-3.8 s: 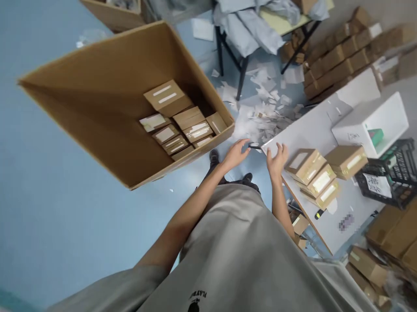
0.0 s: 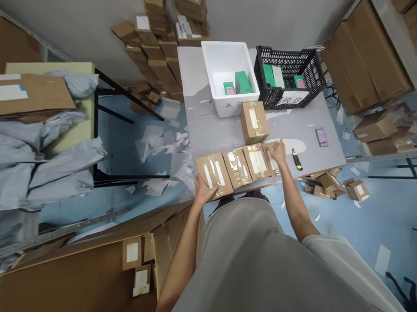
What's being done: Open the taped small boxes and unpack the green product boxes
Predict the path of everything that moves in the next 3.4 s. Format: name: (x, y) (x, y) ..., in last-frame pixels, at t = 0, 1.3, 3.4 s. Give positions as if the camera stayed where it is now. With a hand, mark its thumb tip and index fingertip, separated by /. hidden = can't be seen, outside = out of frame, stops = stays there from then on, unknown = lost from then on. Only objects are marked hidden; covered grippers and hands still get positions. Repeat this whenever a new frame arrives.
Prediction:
taped cardboard box with wide side label: (254, 121) (242, 123) (256, 114)
larger taped box with two white strips: (214, 175) (213, 173) (220, 126)
taped box with small white strip: (237, 167) (237, 167) (242, 135)
taped box with broad white label: (256, 161) (256, 161) (259, 135)
narrow taped box with white label: (274, 159) (272, 159) (276, 133)
left hand: (220, 182)/(204, 171) (217, 168)/(202, 166) (213, 128)/(214, 133)
right hand: (266, 146)/(280, 139) (247, 138)/(243, 114) (280, 119)/(275, 125)

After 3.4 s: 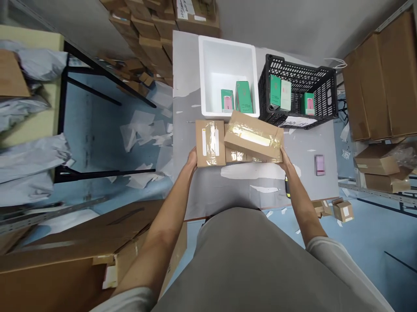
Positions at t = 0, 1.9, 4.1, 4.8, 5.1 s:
taped cardboard box with wide side label: (254, 136) (240, 199) (241, 190) (242, 198) (241, 197)
taped box with small white strip: (235, 154) (237, 143) stops
taped box with broad white label: (254, 158) (258, 143) stops
narrow taped box with white label: (273, 159) (277, 145) stops
left hand: (202, 143)/(203, 147) (220, 196)/(220, 192) (221, 204)/(223, 198) (222, 202)/(223, 201) unknown
right hand: (280, 143)/(274, 147) (266, 193)/(259, 190) (261, 199)/(260, 193) (263, 199)/(261, 194) (267, 203)/(267, 201)

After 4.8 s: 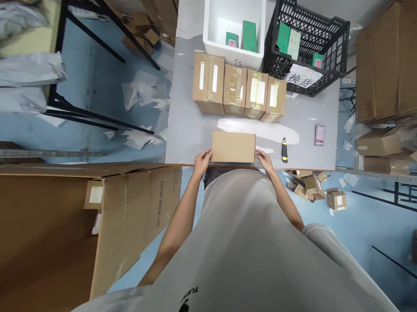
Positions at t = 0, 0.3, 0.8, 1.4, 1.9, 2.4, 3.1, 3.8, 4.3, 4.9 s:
right hand: (255, 155)/(254, 152) (259, 161)/(259, 160) (259, 163)/(259, 161) (259, 150)/(257, 151) (260, 145)/(256, 149) (252, 158)/(252, 152) (257, 152)/(255, 154) (252, 146)/(254, 148) (253, 143)/(253, 147) (251, 158)/(250, 152)

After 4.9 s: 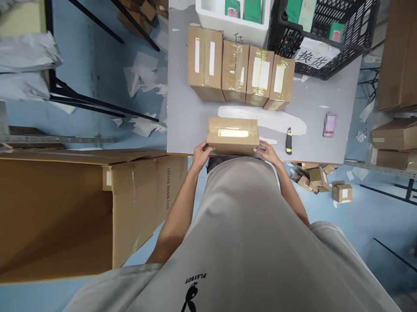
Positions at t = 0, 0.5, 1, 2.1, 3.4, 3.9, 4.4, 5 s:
taped cardboard box with wide side label: (233, 137) (237, 139) (251, 138) (247, 137) (243, 141) (261, 142) (245, 141) (218, 140)
left hand: (214, 147)/(215, 142) (215, 139)/(216, 140) (242, 146)/(231, 131) (226, 135)/(226, 136) (224, 142)/(223, 139) (261, 164)/(267, 157) (230, 149)/(231, 143) (196, 138)/(198, 141)
right hand: (252, 149)/(252, 142) (253, 138)/(253, 143) (267, 139)/(268, 136) (254, 137)/(251, 134) (258, 141)/(255, 144) unknown

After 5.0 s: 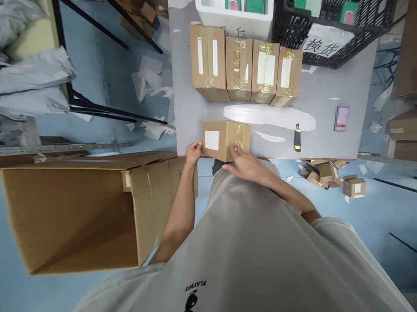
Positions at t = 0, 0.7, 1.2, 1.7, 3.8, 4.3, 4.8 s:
taped cardboard box with wide side label: (225, 140) (211, 139) (240, 141) (243, 137) (242, 144) (247, 142) (252, 135)
black and yellow utility knife: (297, 138) (297, 138) (297, 138) (297, 138) (297, 133) (276, 135) (283, 120)
right hand: (223, 165)/(228, 149) (206, 170)/(203, 153) (257, 141)/(258, 140) (265, 149)/(265, 149) (292, 138)/(299, 135) (272, 136)/(274, 137) (278, 125)/(281, 125)

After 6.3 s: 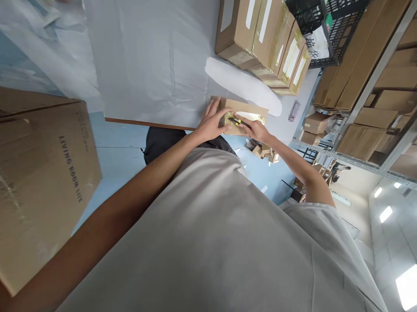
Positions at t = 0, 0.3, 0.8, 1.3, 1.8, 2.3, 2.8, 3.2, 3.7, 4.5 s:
taped cardboard box with wide side label: (242, 118) (242, 117) (240, 117) (231, 115) (222, 114) (214, 115) (215, 110) (221, 113) stops
black and yellow utility knife: (239, 122) (240, 121) (232, 113) (264, 121) (264, 125) (253, 121) (244, 110) (255, 114) (211, 123) hidden
right hand: (238, 124)/(236, 115) (237, 122)/(236, 114) (234, 119)/(229, 108) (267, 124)/(262, 115) (265, 127)/(260, 121) (245, 119)/(248, 127) (239, 110)/(240, 118) (249, 118)/(250, 107) (214, 130)/(208, 111) unknown

